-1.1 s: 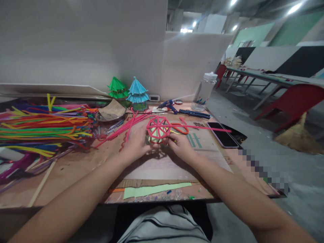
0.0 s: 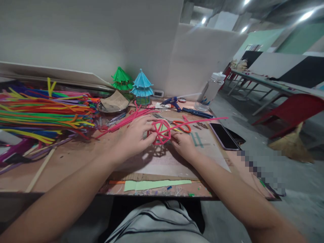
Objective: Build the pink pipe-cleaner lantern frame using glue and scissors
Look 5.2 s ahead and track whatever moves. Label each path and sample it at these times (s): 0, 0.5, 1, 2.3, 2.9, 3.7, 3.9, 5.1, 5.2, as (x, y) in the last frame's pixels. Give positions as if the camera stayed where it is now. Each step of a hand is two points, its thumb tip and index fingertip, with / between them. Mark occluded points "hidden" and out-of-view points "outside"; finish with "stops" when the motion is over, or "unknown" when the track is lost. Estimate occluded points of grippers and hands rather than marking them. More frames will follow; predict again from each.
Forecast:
right hand: (168, 137)/(164, 136) (168, 138)/(163, 135) (168, 138)/(164, 137) (174, 127)/(175, 131) (175, 126)/(175, 130) (175, 128)/(176, 131) (175, 128)/(176, 132) (174, 129)/(171, 136) (171, 134)/(169, 134)

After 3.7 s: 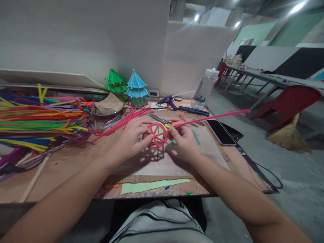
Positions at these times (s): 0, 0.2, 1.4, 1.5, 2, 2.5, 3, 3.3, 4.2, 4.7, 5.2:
pink pipe-cleaner lantern frame: (157, 135) (158, 135) (155, 137) (155, 135) (161, 134) (156, 139) (156, 143) (156, 144) (157, 145) (155, 132) (156, 132)
left hand: (154, 135)/(153, 138) (153, 135)/(152, 138) (150, 133)/(150, 138) (148, 132)/(148, 137) (148, 134)/(150, 139) (147, 129)/(149, 129) (154, 138)/(154, 139) (153, 138)/(154, 140) (153, 139)/(160, 139) (156, 140)/(145, 111) (156, 139)/(151, 120)
right hand: (169, 127)/(170, 130) (169, 127)/(171, 131) (167, 128)/(166, 136) (165, 134)/(163, 134) (166, 140)/(162, 138) (164, 140)/(160, 139) (161, 141)/(157, 140) (161, 141)/(157, 139) (161, 141)/(157, 141) (162, 134)/(163, 136) (161, 138)/(162, 130)

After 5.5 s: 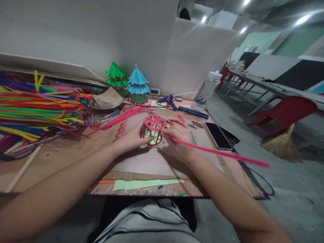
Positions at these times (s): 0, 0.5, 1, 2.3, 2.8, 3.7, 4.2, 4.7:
pink pipe-cleaner lantern frame: (154, 130) (154, 130) (154, 127) (158, 125) (158, 125) (155, 127) (155, 130) (154, 130)
right hand: (164, 133)/(160, 133) (161, 136)/(159, 134) (162, 136)/(157, 130) (165, 131)/(165, 135) (163, 131)/(164, 133) (170, 132)/(159, 126) (175, 125)/(169, 120) (165, 132)/(161, 128)

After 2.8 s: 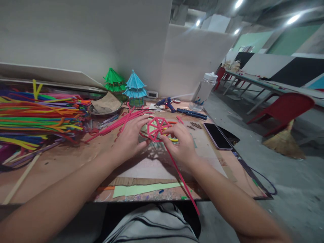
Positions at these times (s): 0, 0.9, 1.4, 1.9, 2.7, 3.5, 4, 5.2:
pink pipe-cleaner lantern frame: (156, 129) (153, 131) (154, 134) (153, 134) (153, 134) (151, 127) (150, 128) (149, 129)
right hand: (161, 135)/(162, 136) (168, 135)/(157, 129) (173, 128)/(166, 123) (163, 135)/(160, 131) (164, 136)/(157, 133) (169, 130)/(168, 132) (164, 134)/(161, 129) (162, 136)/(154, 126)

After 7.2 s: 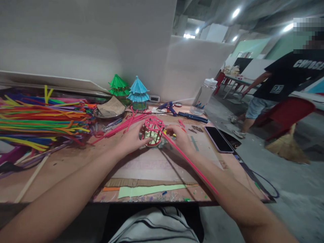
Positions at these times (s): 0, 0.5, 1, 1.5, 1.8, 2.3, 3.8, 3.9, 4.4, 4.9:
left hand: (151, 138)/(147, 123) (152, 140)/(149, 123) (150, 137)/(151, 121) (152, 140)/(157, 125) (153, 140)/(157, 125) (153, 141)/(157, 125) (154, 140)/(152, 125) (154, 140)/(152, 125) (154, 139)/(150, 125) (152, 135)/(148, 128)

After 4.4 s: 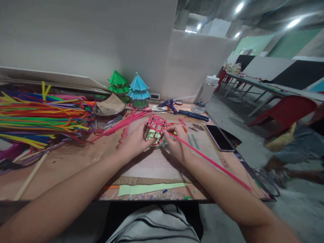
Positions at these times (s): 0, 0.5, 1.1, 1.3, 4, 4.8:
pink pipe-cleaner lantern frame: (154, 132) (153, 131) (151, 130) (149, 128) (153, 142) hidden
left hand: (154, 138)/(151, 123) (152, 134)/(148, 126) (151, 133)/(147, 123) (150, 129)/(145, 121) (153, 129)/(152, 132) unknown
right hand: (164, 131)/(165, 133) (167, 129)/(166, 133) (174, 126)/(170, 121) (175, 133)/(171, 127) (169, 140)/(169, 136) (165, 134)/(167, 130)

